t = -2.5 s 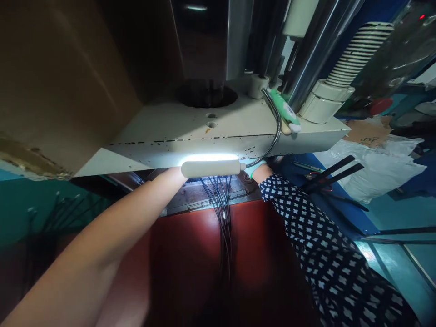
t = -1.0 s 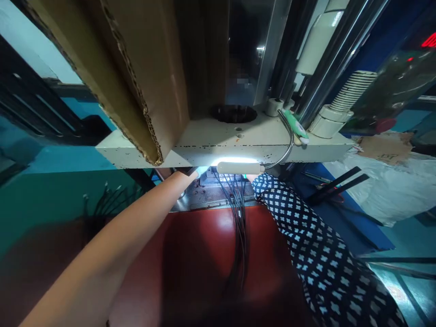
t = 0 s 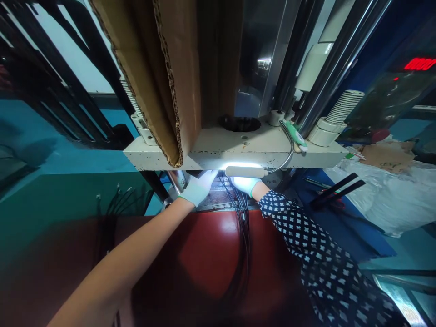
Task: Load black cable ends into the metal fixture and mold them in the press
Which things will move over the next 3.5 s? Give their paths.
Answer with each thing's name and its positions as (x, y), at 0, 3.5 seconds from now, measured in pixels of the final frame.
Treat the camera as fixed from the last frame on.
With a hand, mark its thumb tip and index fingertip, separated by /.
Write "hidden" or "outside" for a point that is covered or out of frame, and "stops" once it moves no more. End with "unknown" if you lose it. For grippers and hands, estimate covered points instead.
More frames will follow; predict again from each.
right hand: (228, 173)/(230, 175) (253, 177)/(248, 173)

